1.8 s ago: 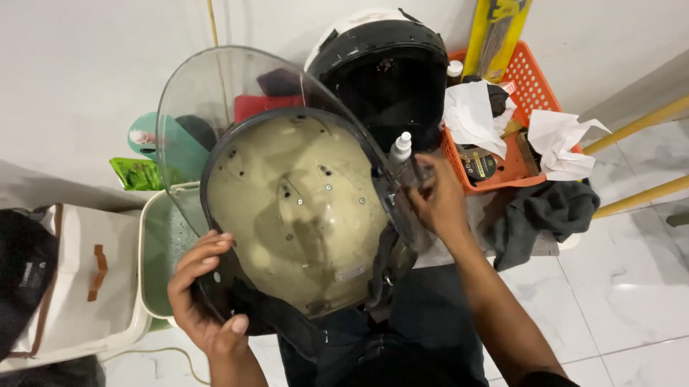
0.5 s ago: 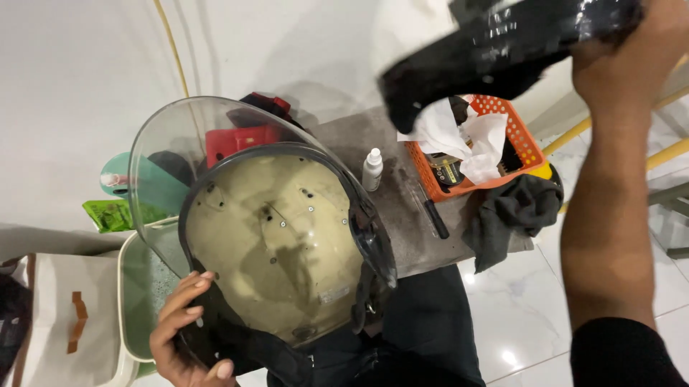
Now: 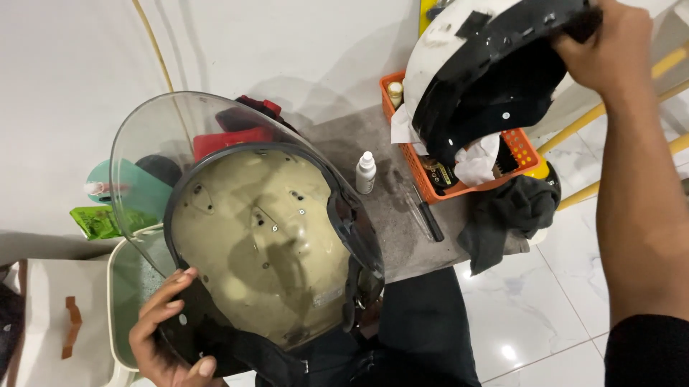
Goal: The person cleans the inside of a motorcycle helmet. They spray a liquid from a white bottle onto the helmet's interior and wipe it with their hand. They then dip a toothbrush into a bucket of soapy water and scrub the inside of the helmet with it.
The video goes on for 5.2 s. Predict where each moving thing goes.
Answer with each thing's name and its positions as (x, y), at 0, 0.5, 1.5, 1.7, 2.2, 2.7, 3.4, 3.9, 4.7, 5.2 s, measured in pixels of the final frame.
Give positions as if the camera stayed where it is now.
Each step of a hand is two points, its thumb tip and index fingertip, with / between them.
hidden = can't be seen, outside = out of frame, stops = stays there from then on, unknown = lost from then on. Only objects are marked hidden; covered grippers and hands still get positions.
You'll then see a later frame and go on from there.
black open-face helmet with clear visor: (264, 242) (271, 235) (299, 186) (305, 147) (312, 141) (320, 145) (320, 149) (330, 145) (351, 138) (340, 136)
white and black foam helmet liner: (495, 70) (493, 73) (484, 81) stops
small white spray bottle: (366, 173) (366, 173) (465, 209) (446, 214) (416, 199) (426, 201) (450, 244) (382, 279) (392, 238) (377, 239)
left hand: (209, 349)/(176, 305) (216, 344)/(183, 297) (280, 292)/(256, 253) (306, 254)/(283, 230) (299, 231)/(275, 190) (309, 226)/(241, 200) (314, 226)/(242, 200) (311, 241)/(255, 209) (314, 244)/(276, 215) (312, 239)/(243, 177)

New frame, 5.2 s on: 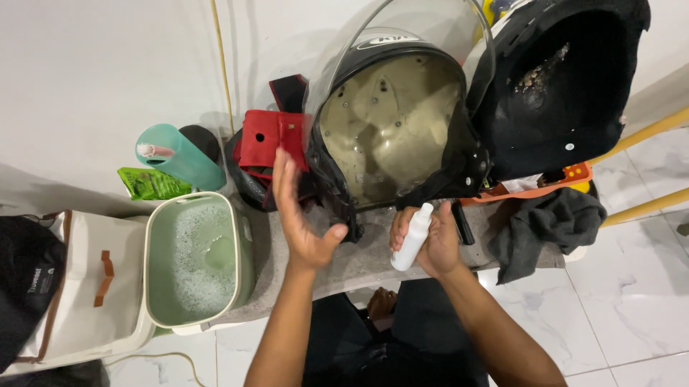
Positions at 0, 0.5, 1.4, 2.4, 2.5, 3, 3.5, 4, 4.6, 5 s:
black open-face helmet with clear visor: (392, 129) (374, 133) (377, 131) (391, 130) (385, 133) stops
small white spray bottle: (411, 238) (401, 244) (389, 231) (426, 253) (411, 244) (408, 236) (414, 240) (419, 241) (403, 235) (386, 237)
left hand: (350, 230)/(289, 159) (345, 200)/(306, 162) (345, 203)/(306, 159) (355, 226)/(305, 181) (352, 226)/(305, 182) (341, 226)/(306, 185) stops
right hand: (449, 201)/(403, 236) (408, 214)/(386, 238) (389, 226)/(374, 229) (434, 239)/(405, 268) (418, 224)/(397, 252) (409, 206)/(394, 233) (433, 216)/(404, 239) (458, 226)/(413, 240) (449, 227)/(410, 226) (427, 226)/(396, 227)

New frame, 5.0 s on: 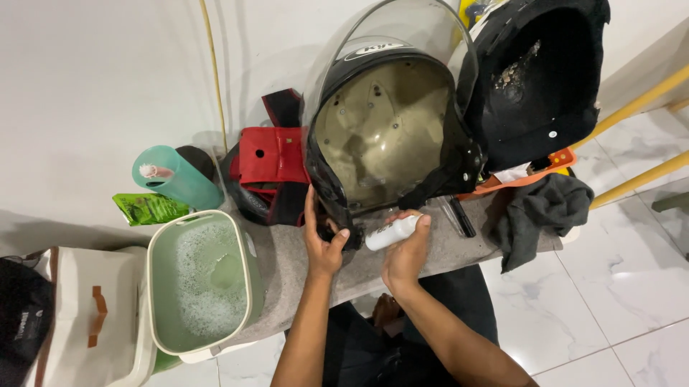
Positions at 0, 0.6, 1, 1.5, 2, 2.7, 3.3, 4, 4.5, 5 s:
small white spray bottle: (393, 232) (383, 261) (429, 251) (502, 201) (496, 201) stops
clear-handled toothbrush: (451, 217) (451, 217) (451, 217) (451, 217) (451, 217) (443, 216) (245, 278) (226, 263) (252, 251) (400, 200)
left hand: (346, 226)/(306, 187) (347, 225)/(308, 185) (347, 228)/(309, 189) (350, 228)/(309, 190) (351, 227)/(309, 190) (350, 228)/(308, 191) (346, 225)/(304, 184) (349, 230)/(308, 188) (350, 228)/(309, 186) (334, 233)/(296, 192)
right hand: (433, 216)/(403, 220) (413, 222)/(389, 238) (433, 251)/(429, 239) (492, 205)/(513, 175) (484, 212)/(521, 176) (445, 233)/(452, 229) (271, 279)/(266, 271) (229, 266)/(237, 262) (284, 256)/(270, 252) (423, 229)/(413, 211)

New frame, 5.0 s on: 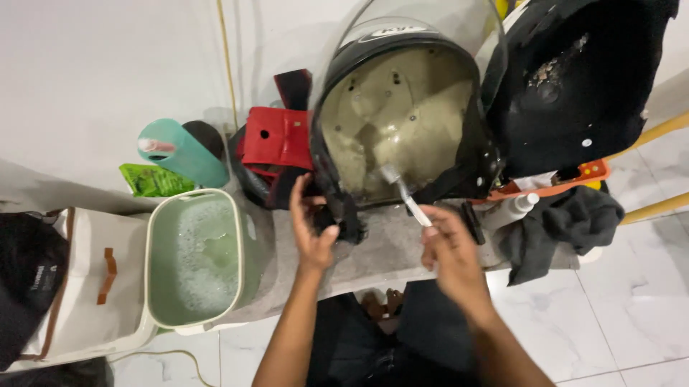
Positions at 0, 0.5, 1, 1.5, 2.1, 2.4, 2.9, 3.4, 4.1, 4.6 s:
black open-face helmet with clear visor: (402, 121) (407, 103) (376, 111) (374, 111) (372, 122) (370, 125) (370, 124) (366, 121) (372, 127) (368, 122)
clear-handled toothbrush: (408, 199) (377, 193) (362, 189) (368, 192) (358, 196) (356, 196) (352, 195) (352, 197) (355, 196) (348, 186)
left hand: (332, 227)/(299, 180) (322, 148)/(332, 122) (299, 160)/(310, 159) (294, 166)/(271, 143) (293, 184)/(275, 117) (285, 188)/(274, 121) (284, 193)/(275, 121) (280, 190)/(269, 110) (287, 199)/(293, 132) (283, 195)/(281, 122)
right hand: (428, 232)/(420, 212) (388, 223)/(383, 209) (367, 243)/(365, 205) (370, 258)/(366, 218) (369, 242)/(359, 223) (356, 250)/(357, 229) (353, 240)/(354, 225) (352, 241)/(347, 221) (352, 248)/(352, 233) (361, 220)/(350, 205)

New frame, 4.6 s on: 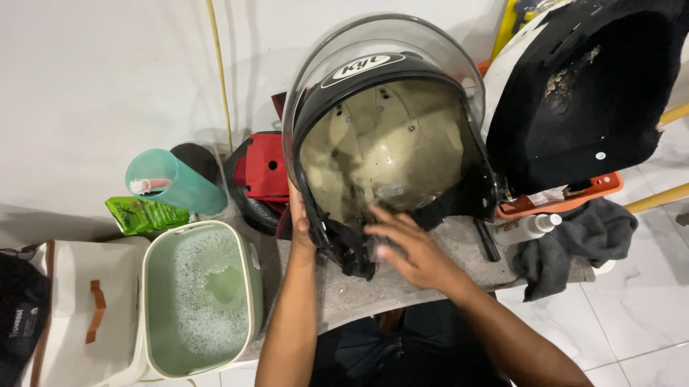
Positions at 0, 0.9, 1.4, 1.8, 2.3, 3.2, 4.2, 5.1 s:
clear-handled toothbrush: (363, 215) (378, 215) stops
left hand: (299, 234)/(289, 150) (302, 236)/(284, 151) (303, 239)/(287, 154) (302, 237)/(285, 153) (302, 238)/(284, 152) (307, 239)/(286, 153) stops
right hand: (380, 250)/(365, 233) (378, 195)/(382, 201) (372, 195)/(382, 195) (386, 184)/(392, 185) (377, 189)/(384, 187) (374, 189)/(382, 189) (376, 188)/(383, 191) (373, 185)/(390, 188)

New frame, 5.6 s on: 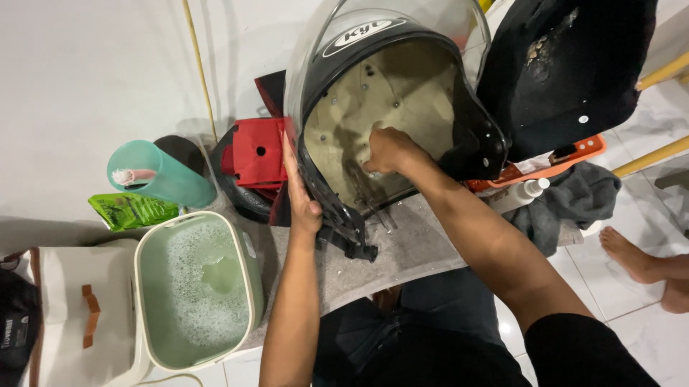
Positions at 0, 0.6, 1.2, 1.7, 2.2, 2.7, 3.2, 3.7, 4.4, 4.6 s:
right hand: (365, 164)/(382, 166) (364, 161)/(382, 166) (369, 169)/(384, 165) (367, 169)/(385, 161) (375, 172)/(388, 163) (376, 172)/(388, 159) (377, 174)/(391, 160) (377, 170)/(390, 163) (374, 166)/(390, 159) (375, 163)/(389, 162)

